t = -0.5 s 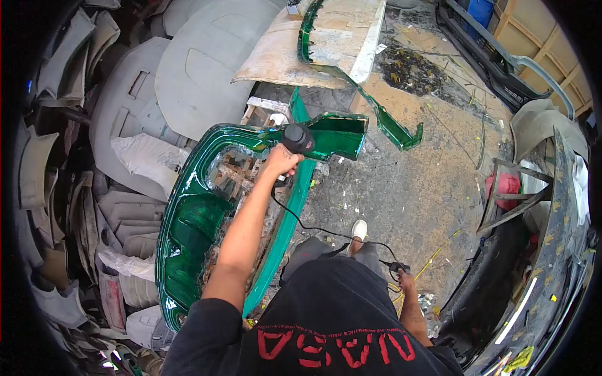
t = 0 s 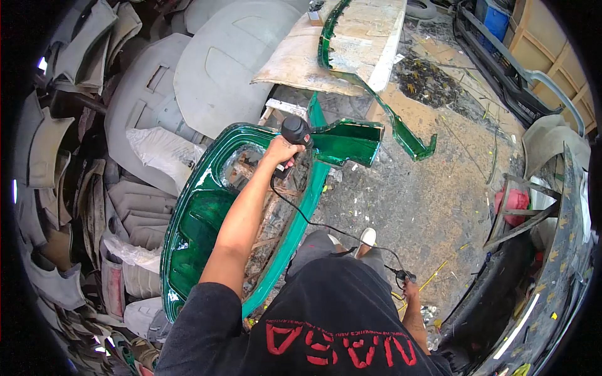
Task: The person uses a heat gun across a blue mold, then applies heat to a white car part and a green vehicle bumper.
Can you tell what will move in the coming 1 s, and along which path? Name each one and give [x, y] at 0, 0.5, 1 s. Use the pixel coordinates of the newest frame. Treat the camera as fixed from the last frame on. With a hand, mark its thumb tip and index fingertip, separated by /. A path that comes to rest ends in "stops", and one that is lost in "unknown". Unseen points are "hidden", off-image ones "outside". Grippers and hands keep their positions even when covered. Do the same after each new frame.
black heat gun: [294, 133] [296, 141] [271, 159]
black power plug and extension socket: [404, 276] [401, 273] [401, 261]
left hand: [303, 149]/[297, 150] [301, 157]/[297, 158] [280, 169]/[280, 168]
right hand: [405, 276]/[402, 283] [403, 271]/[397, 280] [405, 259]/[398, 268]

